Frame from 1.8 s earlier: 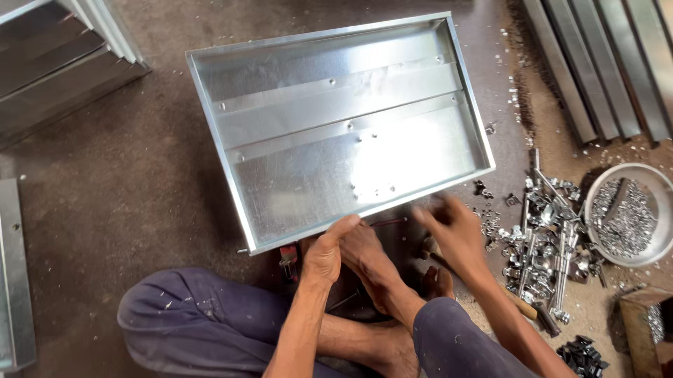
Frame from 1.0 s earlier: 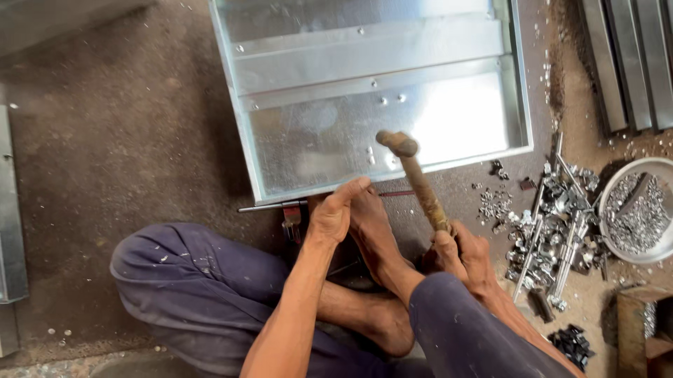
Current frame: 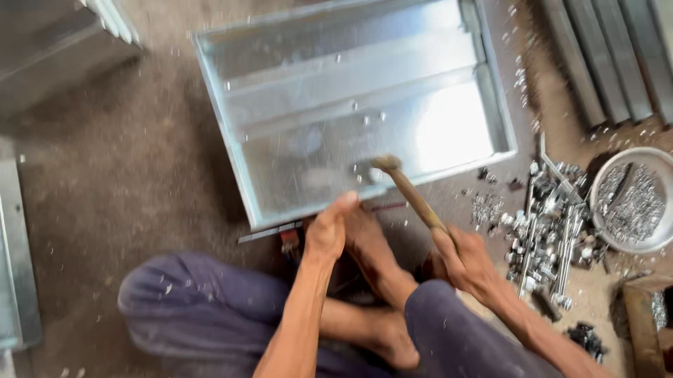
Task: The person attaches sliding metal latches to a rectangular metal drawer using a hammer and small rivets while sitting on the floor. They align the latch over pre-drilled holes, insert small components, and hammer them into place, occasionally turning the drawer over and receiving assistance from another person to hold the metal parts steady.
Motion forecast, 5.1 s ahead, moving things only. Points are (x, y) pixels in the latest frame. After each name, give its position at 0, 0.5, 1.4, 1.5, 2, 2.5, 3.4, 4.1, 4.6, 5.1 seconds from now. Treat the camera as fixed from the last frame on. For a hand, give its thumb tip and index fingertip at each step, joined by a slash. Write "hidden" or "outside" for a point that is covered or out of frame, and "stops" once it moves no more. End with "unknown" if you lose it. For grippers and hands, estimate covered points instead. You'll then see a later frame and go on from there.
galvanized metal drawer with latch fittings: (355, 107) (382, 101) (382, 87) (384, 68) (359, 80) (356, 68) (357, 74) (382, 64) (402, 92) (385, 85)
wooden-handled hammer: (419, 205) (466, 213) hidden hidden hidden (451, 198) (515, 164) (455, 177) hidden hidden
left hand: (350, 199)/(353, 191) (364, 176)/(364, 177) (353, 171)/(361, 173) (288, 158)/(301, 159) (295, 148)/(272, 159) (294, 148)/(266, 140) (296, 150)/(269, 142) (367, 152)/(349, 133) (272, 92)/(295, 107) (313, 226)/(309, 220)
right hand: (445, 238)/(440, 234) (446, 216)/(463, 187) (373, 167)/(379, 140) (372, 153)/(379, 126) (421, 182)/(435, 158) (470, 247)/(462, 237) (478, 221)/(463, 233) (467, 202)/(475, 185) (439, 256)/(423, 174) (467, 171)/(469, 180)

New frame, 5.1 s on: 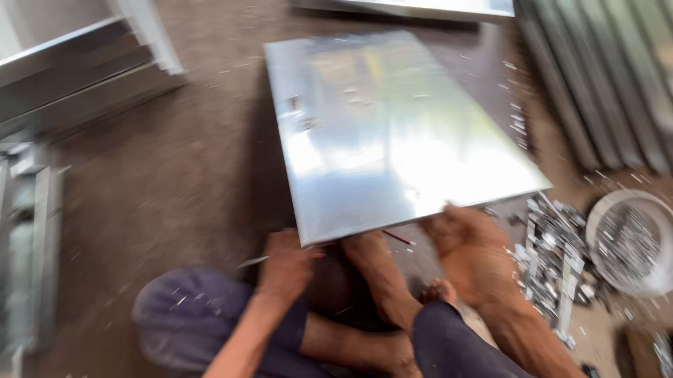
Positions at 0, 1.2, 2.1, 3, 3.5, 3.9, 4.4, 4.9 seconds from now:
galvanized metal drawer with latch fittings: (384, 131) (361, 127) (361, 127) (361, 127) (361, 127) (361, 127) (361, 127) (378, 120)
sliding latch bolt with hasp: (276, 257) (368, 132) (329, 132) (339, 126) (339, 124) (338, 128) (340, 128) (369, 107)
left hand: (312, 254)/(309, 249) (406, 144)/(410, 138) (356, 130)/(355, 127) (354, 131)/(350, 127) (355, 129)/(353, 122) (354, 132)/(356, 127) (353, 138)/(354, 131) (348, 156)/(345, 114)
right hand: (453, 208)/(455, 217) (494, 230)/(496, 229) (475, 198)/(479, 195) (357, 121)/(357, 121) (359, 115)/(359, 111) (369, 130)/(365, 130) (364, 135)/(375, 120) (394, 111)/(389, 97)

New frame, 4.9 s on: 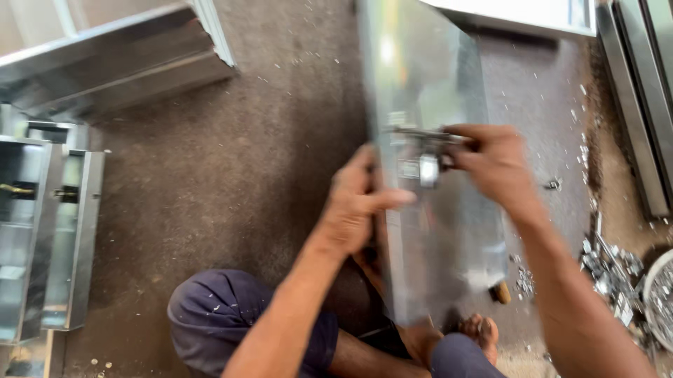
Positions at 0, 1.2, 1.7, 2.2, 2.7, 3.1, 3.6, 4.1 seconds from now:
galvanized metal drawer with latch fittings: (436, 158) (347, 198) (298, 171) (284, 167) (328, 167) (355, 184) (359, 175) (342, 166)
rectangular steel block: hidden hidden (373, 225) (385, 173) hidden hidden hidden hidden
sliding latch bolt with hasp: (426, 142) hidden (331, 185) (323, 189) (382, 256) (399, 273) (400, 267) (390, 257)
left hand: (406, 201)/(399, 148) (332, 218)/(350, 208) (271, 184)/(296, 161) (241, 188)/(276, 162) (291, 212)/(327, 192) (328, 216)/(360, 207) (330, 211)/(360, 204) (320, 196)/(349, 188)
right hand: (448, 142)/(442, 125) (438, 228)/(410, 204) (367, 251)/(389, 202) (405, 135)/(395, 108) (455, 196)/(456, 187) (481, 226)/(483, 232) (486, 222)/(485, 232) (520, 318)/(521, 325)

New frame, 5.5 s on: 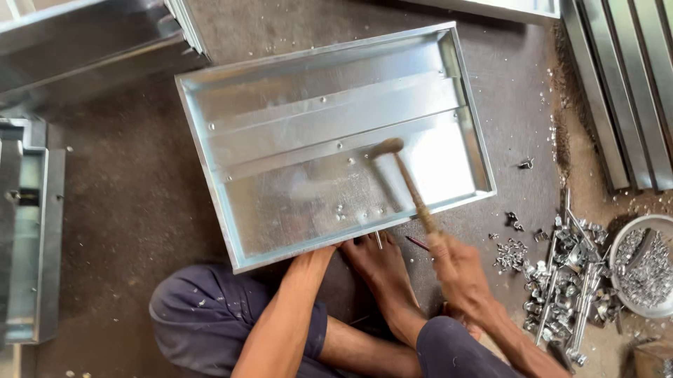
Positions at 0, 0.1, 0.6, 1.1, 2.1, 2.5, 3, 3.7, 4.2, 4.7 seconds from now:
galvanized metal drawer with latch fittings: (336, 145) (338, 147) (360, 168) (376, 153) (385, 135) (390, 136) (402, 136) outside outside outside
wooden-handled hammer: (415, 200) (486, 193) (487, 176) (481, 177) (441, 186) (430, 201) (471, 242) (477, 216) stops
sliding latch bolt with hasp: (379, 240) (382, 244) (398, 262) (409, 248) (426, 237) (426, 237) (426, 237) outside outside hidden
left hand: (308, 179)/(333, 172) (309, 178)/(333, 172) (335, 199)/(357, 197) (355, 198)/(377, 195) (371, 222)/(412, 175) (376, 222)/(416, 178) (394, 234)/(419, 178) outside outside outside
right hand: (451, 245)/(446, 265) (470, 252)/(457, 257) (457, 246)/(475, 224) (462, 228)/(484, 224) (468, 235)/(454, 241) (459, 247)/(468, 273) (493, 300)/(489, 307) outside (563, 249)/(567, 240) (538, 247)/(536, 241)

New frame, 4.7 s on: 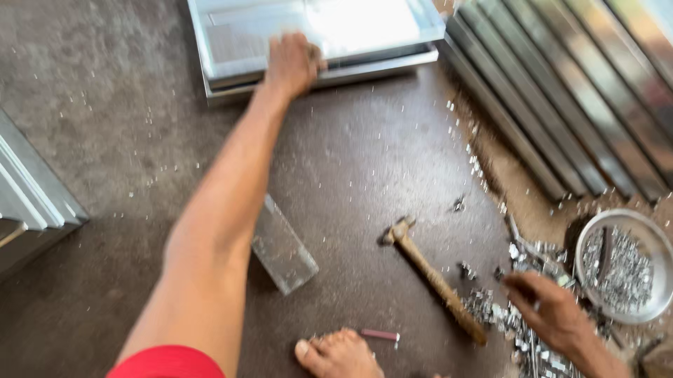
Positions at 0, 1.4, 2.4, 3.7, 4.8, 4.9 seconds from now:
galvanized metal drawer without latch: hidden hidden (307, 226) (308, 241) stops
right hand: (505, 297)/(502, 288) (304, 366)/(293, 343) (247, 297)/(251, 230) (508, 279)/(511, 264) (499, 324)/(487, 310) (498, 329)/(489, 317)

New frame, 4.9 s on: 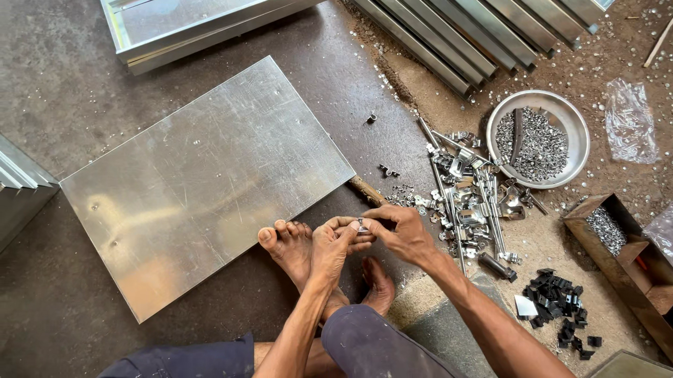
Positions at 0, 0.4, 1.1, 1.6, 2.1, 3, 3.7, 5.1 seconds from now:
small metal latch bracket: (362, 226) (374, 226) (340, 232) (253, 259) (211, 296) (233, 256) (327, 234) (189, 256)
thin steel punch: hidden hidden hidden hidden hidden (249, 259) (346, 244) (236, 217)
left hand: (357, 223)/(360, 221) (373, 236)/(371, 223) (344, 230)/(343, 215) (247, 262)/(249, 250) (199, 305)/(209, 286) (234, 260)/(237, 241) (319, 234)/(321, 216) (176, 256)/(191, 249)
right hand: (367, 223)/(365, 217) (377, 225)/(375, 225) (438, 210)/(436, 201) (318, 235)/(310, 230) (297, 342)/(288, 332) (252, 267)/(263, 272) (346, 237)/(351, 245) (241, 217)/(248, 215)

